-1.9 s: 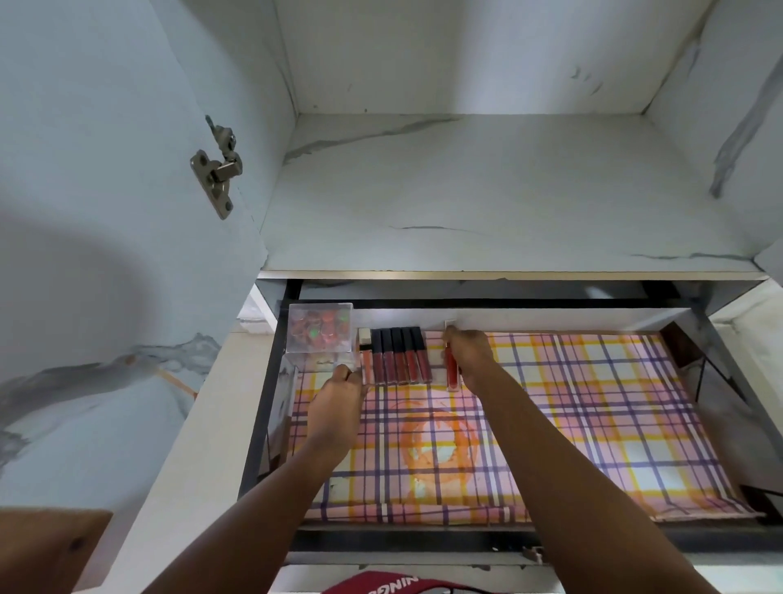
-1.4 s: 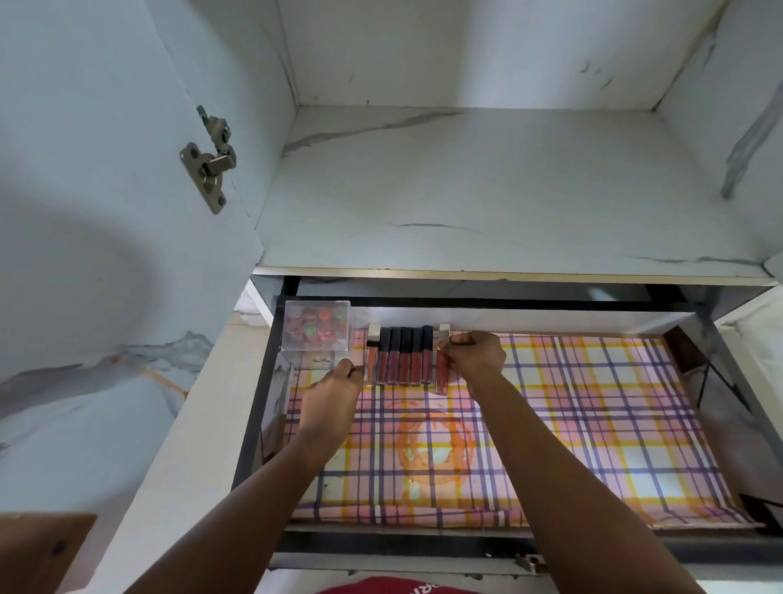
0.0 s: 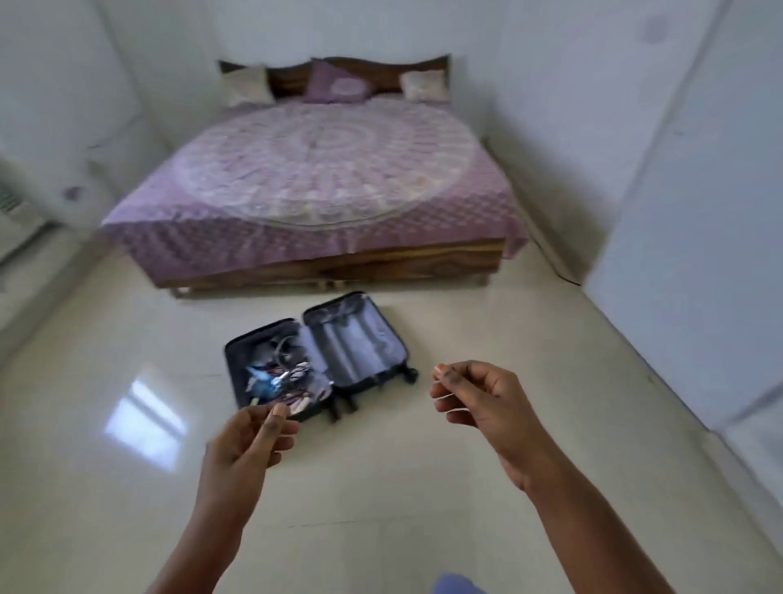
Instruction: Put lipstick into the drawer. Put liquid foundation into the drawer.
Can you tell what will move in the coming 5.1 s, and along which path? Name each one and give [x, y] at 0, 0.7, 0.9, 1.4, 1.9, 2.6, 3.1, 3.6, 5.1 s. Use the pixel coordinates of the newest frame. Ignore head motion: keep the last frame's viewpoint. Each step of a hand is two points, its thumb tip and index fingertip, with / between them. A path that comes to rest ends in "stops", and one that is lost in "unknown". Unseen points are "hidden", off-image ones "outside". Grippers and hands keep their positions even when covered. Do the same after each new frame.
long black rectangular lipstick: hidden hidden hidden hidden hidden hidden hidden [270, 384] [255, 419]
black lipstick tube: hidden hidden hidden hidden hidden hidden [294, 350] [296, 365] [286, 410]
left hand: [273, 408]/[285, 417] [203, 317]/[209, 320] [226, 349]/[227, 349] [248, 380]/[249, 381] [246, 374]/[244, 371] [254, 395]/[253, 400] [273, 378]/[272, 381] [277, 382]/[274, 381] [250, 427]/[258, 420]
right hand: [429, 367]/[424, 383] [273, 290]/[271, 293] [278, 322]/[277, 325] [261, 363]/[261, 365] [261, 366]/[261, 368] [266, 397]/[266, 399] [294, 355]/[292, 353] [294, 368]/[292, 365] [282, 422]/[283, 413]

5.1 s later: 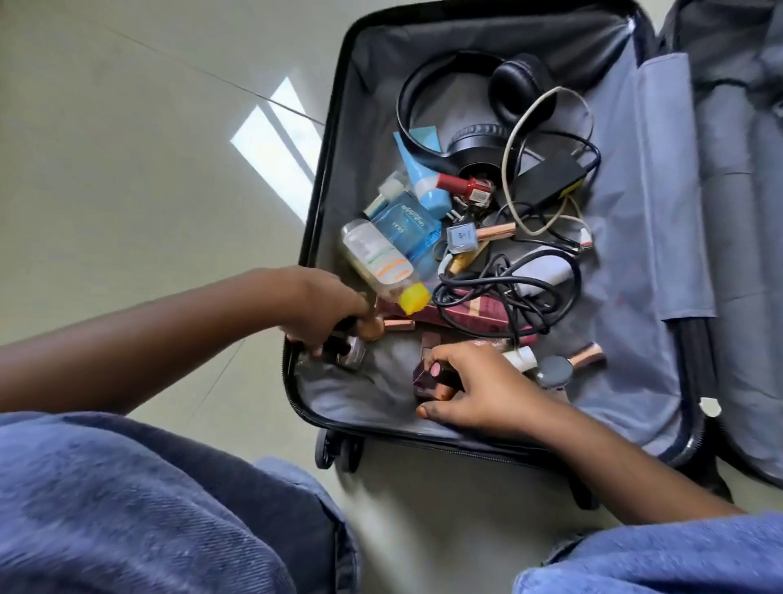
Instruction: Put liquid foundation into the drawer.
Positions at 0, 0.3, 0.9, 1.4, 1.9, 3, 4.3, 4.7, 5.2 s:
white and rose-gold lipstick: hidden hidden hidden [601, 177] [657, 138] [618, 170] hidden hidden hidden
long black rectangular lipstick: [344, 328] [347, 320] [421, 219] [461, 208] [496, 198] hidden hidden hidden hidden
black lipstick tube: [448, 377] [453, 362] hidden hidden hidden [565, 149] hidden [517, 268] [509, 284]
small black bullet lipstick: hidden hidden hidden hidden hidden hidden [466, 307] [466, 307] [441, 294]
pink Pond's box: [459, 314] [459, 314] [459, 314] [459, 314] [459, 314] [459, 314] [482, 234] [432, 255] [419, 253]
clear bottle with yellow cap: [382, 263] [382, 263] [382, 263] [382, 263] [382, 263] [382, 263] [388, 238] [402, 205] [385, 210]
black headphones: [475, 113] [475, 113] [475, 113] [492, 109] [482, 113] stops
black power adapter with cable: [547, 181] [547, 181] [547, 181] [547, 181] [543, 177] [402, 147] [460, 125] stops
white charger with cable: [541, 272] [541, 272] [541, 272] [541, 272] [541, 272] [541, 272] [541, 201] [540, 212] [539, 226]
red nail polish bottle: [465, 189] [465, 189] [456, 163] [522, 138] [595, 110] hidden [578, 130] stops
left hand: [316, 355]/[356, 330] [316, 382]/[349, 337] [437, 229]/[427, 214] [479, 202]/[467, 192] [529, 189]/[493, 194] [421, 174]/[381, 145] [422, 269]/[440, 270] [390, 260]/[419, 255] [406, 259]/[421, 230]
right hand: [417, 409]/[435, 389] [423, 376]/[439, 363] [479, 197]/[469, 180] [574, 177]/[573, 166] [630, 153]/[645, 149] [571, 200]/[562, 198] [553, 211]/[567, 197] [528, 302]/[534, 289] [457, 277]/[444, 270]

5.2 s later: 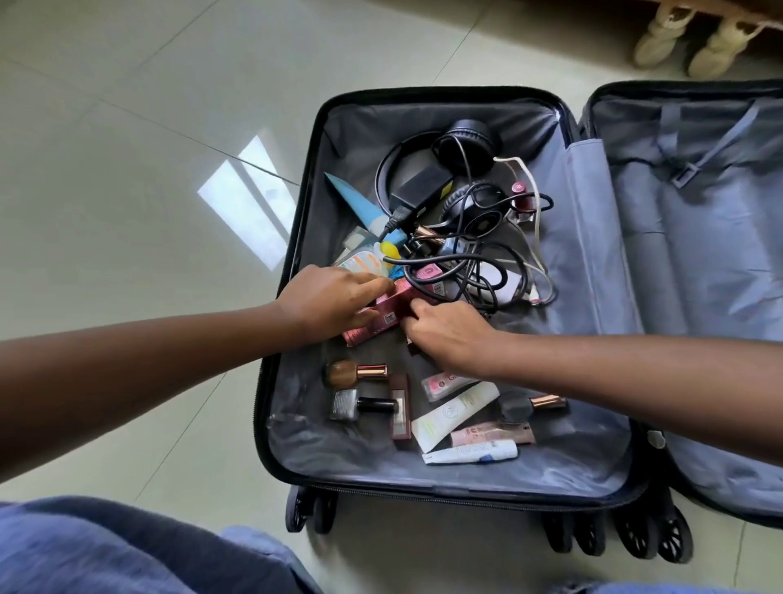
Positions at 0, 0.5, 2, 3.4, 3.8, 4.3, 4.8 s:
white and rose-gold lipstick: hidden [522, 356] [497, 276] [464, 164] hidden hidden hidden
long black rectangular lipstick: hidden [383, 331] hidden [332, 236] hidden hidden hidden
black lipstick tube: [473, 334] [468, 348] [511, 267] [481, 173] hidden hidden hidden
small black bullet lipstick: [411, 343] [464, 379] [462, 273] [442, 173] hidden hidden hidden
pink Pond's box: [389, 306] [420, 341] [510, 422] [510, 422] [510, 422] [510, 422] hidden
left hand: [377, 311]/[390, 283] [396, 354]/[402, 311] [416, 276]/[406, 300] [330, 219]/[362, 235] unknown
right hand: [425, 327]/[413, 320] [490, 391]/[488, 379] [446, 233]/[449, 293] [427, 161]/[421, 164] unknown

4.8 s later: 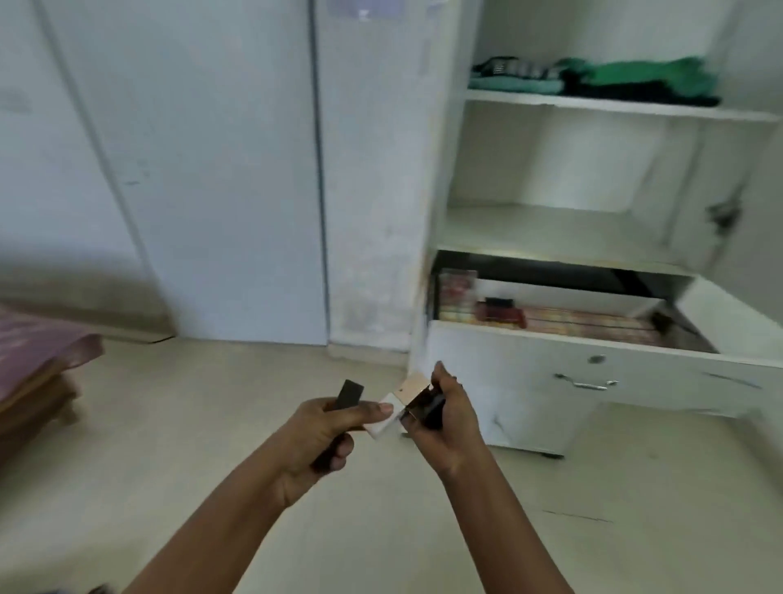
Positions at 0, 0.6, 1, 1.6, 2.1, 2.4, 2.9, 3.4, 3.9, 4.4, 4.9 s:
white and rose-gold lipstick: [396, 403] [617, 282] [573, 289] [545, 309] stops
long black rectangular lipstick: [339, 423] [577, 290] [530, 294] [528, 297] [551, 292] [570, 295] [558, 302] stops
black lipstick tube: [427, 405] [656, 297] [592, 282] [554, 298] hidden hidden hidden [568, 291] [570, 307] [567, 295] [567, 295]
small black bullet lipstick: [293, 384] [646, 290] [618, 291] [588, 292] [570, 293] [583, 299] [575, 302] [550, 302] [550, 308] [552, 306] [562, 296]
left hand: [392, 411]/[388, 414] [610, 297]/[598, 299] [527, 282]/[541, 291] [525, 290]/[523, 298] [550, 287]/[547, 291] [550, 285]/[544, 292] [537, 300]/[537, 306] [535, 297]/[546, 302] [541, 303]/[545, 307] [545, 299]/[544, 303] [553, 290]/[552, 292]
right hand: [432, 365]/[428, 380] [613, 296]/[625, 303] [568, 288]/[583, 290] [539, 307]/[551, 308] [557, 302]/[563, 306] [566, 306]/[579, 306] [567, 302]/[569, 308] [553, 294]/[552, 300] [567, 302]/[571, 306] [563, 296]/[559, 298] [571, 300]/[571, 303]

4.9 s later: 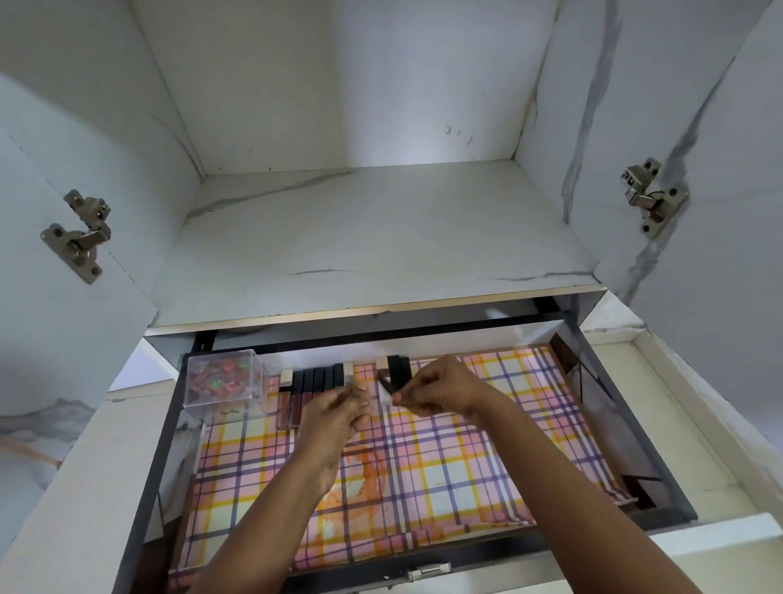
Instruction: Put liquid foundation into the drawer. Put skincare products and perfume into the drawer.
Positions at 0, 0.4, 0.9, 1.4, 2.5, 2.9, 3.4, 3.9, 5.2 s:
small black bullet lipstick: [389, 386] [423, 372] [412, 370] hidden hidden hidden hidden hidden hidden
left hand: [365, 393]/[368, 387] [343, 416]/[350, 419] [284, 461]/[295, 455] unknown
right hand: [404, 394]/[406, 394] [419, 378]/[433, 381] [398, 376]/[398, 384] unknown

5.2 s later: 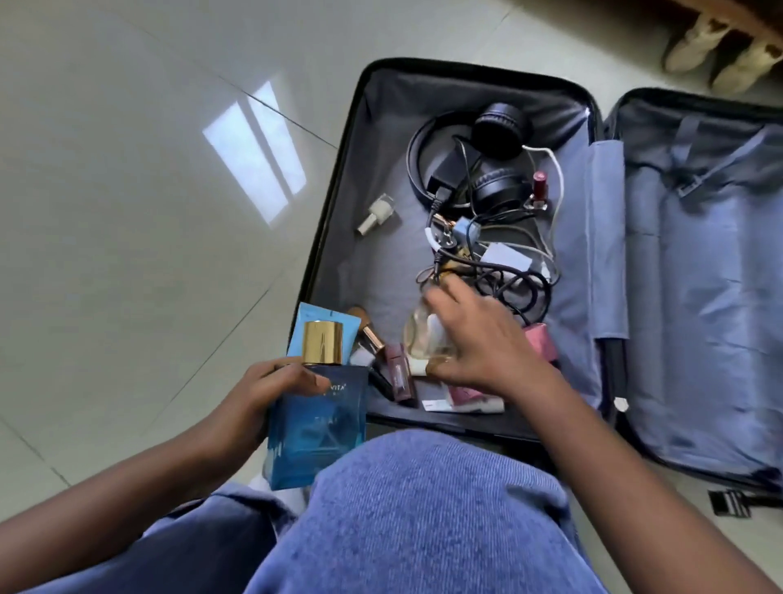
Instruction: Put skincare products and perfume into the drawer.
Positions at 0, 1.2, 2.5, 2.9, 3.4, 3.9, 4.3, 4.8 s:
light blue skincare tube: [321, 349] [349, 356] [339, 343] [332, 246] hidden hidden hidden hidden
blue perfume bottle with gold cap: [318, 419] [328, 400] [338, 405] [349, 284] hidden hidden hidden hidden
pink Pond's box: [540, 344] [356, 324] [361, 298] [355, 208] hidden hidden hidden hidden
clear bottle with yellow cap: [431, 333] [483, 323] [498, 385] [529, 267] hidden hidden hidden hidden
wide white cream tube: [480, 404] [480, 404] hidden [495, 262] hidden hidden hidden hidden
slim white tube: [443, 405] [443, 405] hidden [475, 299] hidden hidden hidden hidden
small bottle with pink cap: [465, 393] [465, 393] hidden [504, 291] hidden hidden hidden hidden
left hand: [323, 398]/[339, 391] [314, 403]/[363, 384] [339, 384]/[359, 391] [358, 252]/[364, 288] unknown
right hand: [432, 364]/[431, 306] [447, 356]/[460, 323] [485, 420]/[462, 407] [505, 275]/[456, 274] unknown

